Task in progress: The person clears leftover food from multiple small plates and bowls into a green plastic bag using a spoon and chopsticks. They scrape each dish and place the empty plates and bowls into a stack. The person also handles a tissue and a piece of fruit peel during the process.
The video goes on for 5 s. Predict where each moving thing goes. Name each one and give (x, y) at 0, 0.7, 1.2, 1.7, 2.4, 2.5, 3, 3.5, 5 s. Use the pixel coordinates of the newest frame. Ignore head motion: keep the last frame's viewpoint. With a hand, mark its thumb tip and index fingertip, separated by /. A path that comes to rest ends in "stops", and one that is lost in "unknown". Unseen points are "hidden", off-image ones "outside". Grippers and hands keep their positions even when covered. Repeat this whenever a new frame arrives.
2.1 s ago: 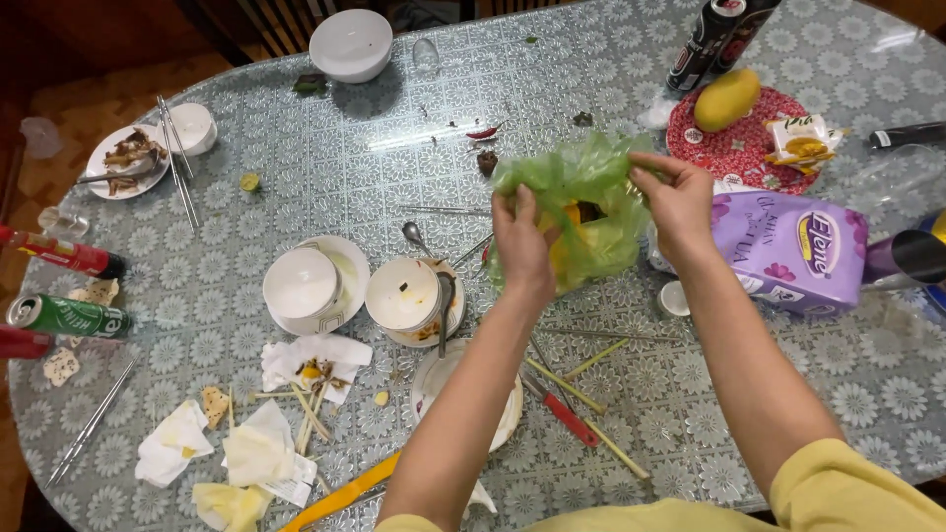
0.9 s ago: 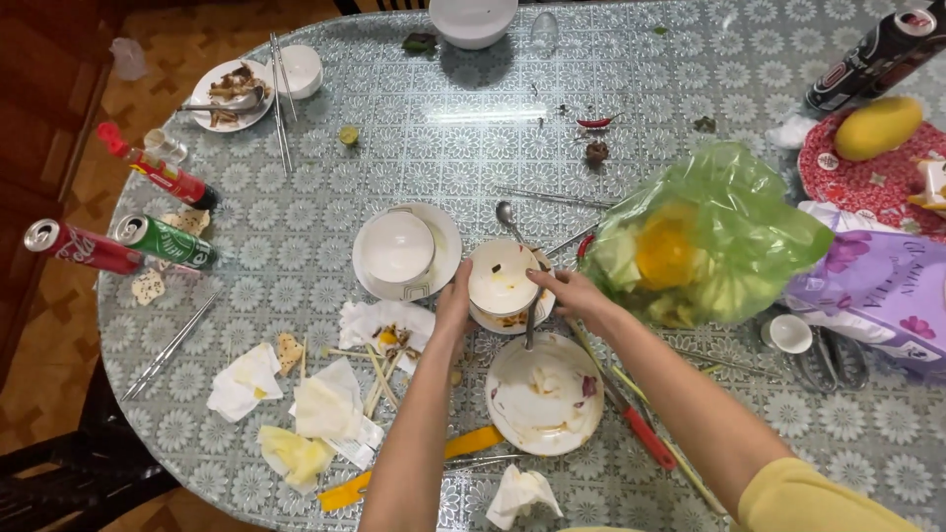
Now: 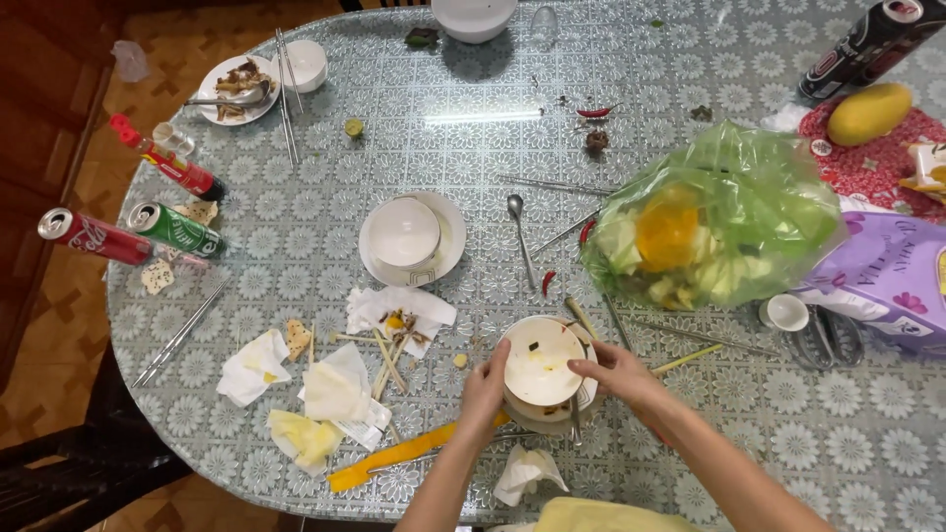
dirty white bowl on small plate with spoon: (545, 366) (545, 372) (519, 340) (520, 330) stops
wide white floral dish: (550, 396) (550, 396) (522, 348) (522, 336) stops
long metal spoon: (522, 236) (522, 236) (522, 236) (522, 236) (522, 236) (522, 236) (522, 236) (522, 236) (483, 188)
metal chopsticks: (702, 337) (702, 337) (702, 337) (674, 317) (580, 245) (583, 204) (469, 211) (481, 211) (503, 201)
pair of metal chopsticks: (557, 185) (557, 185) (557, 185) (557, 185) (557, 185) (557, 185) (557, 185) (557, 185) (550, 211)
left hand: (516, 336)/(511, 364) (494, 339)/(487, 348) (466, 311)/(469, 328) (467, 278)/(446, 280) (554, 227)/(546, 214) (573, 223)/(571, 214) (475, 195)/(486, 203) (490, 204)/(496, 209) (494, 185)/(512, 195)
right hand: (567, 361)/(591, 347) (587, 363)/(610, 336) (575, 329)/(588, 327) (646, 332)/(647, 314) (575, 250)/(575, 240) (567, 222)/(567, 207) (564, 243)/(549, 239) (527, 247)/(533, 237) (569, 216)/(564, 211)

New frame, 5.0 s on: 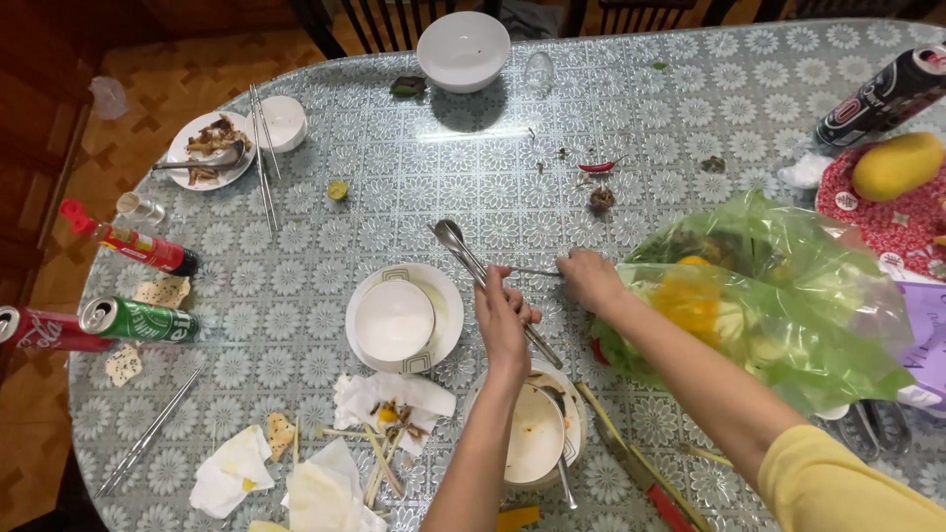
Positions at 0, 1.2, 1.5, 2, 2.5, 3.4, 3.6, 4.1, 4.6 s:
dirty white bowl on small plate with spoon: (532, 433) (532, 433) (532, 433) (532, 433) (532, 433) (532, 433) (532, 433) (514, 416) (516, 430)
long metal spoon: (476, 266) (396, 239) (361, 239) (328, 201) (349, 202) (440, 324) (541, 330) (592, 400) (558, 406)
metal chopsticks: (500, 297) (376, 273) (330, 264) (277, 201) (303, 208) (449, 348) (549, 369) (611, 424) (583, 427)
pair of metal chopsticks: (550, 273) (388, 271) (351, 264) hidden hidden hidden hidden hidden hidden
pair of metal chopsticks: (265, 189) (265, 189) (265, 189) (243, 173) (289, 207) (444, 341) (548, 316) hidden hidden
left hand: (489, 269)/(509, 275) (397, 257)/(426, 251) (366, 248)/(376, 249) (269, 207)/(262, 197) (286, 264)/(273, 242) (380, 386)/(394, 378) (457, 437)/(453, 405) (476, 402)/(451, 392) (488, 410)/(462, 392)
right hand: (570, 274)/(565, 268) (415, 287)/(403, 283) (367, 281)/(353, 267) (326, 228)/(317, 225) (350, 235)/(341, 235) (459, 354)/(485, 337) (547, 374)/(571, 372) (575, 430)/(588, 427) (543, 441)/(568, 404)

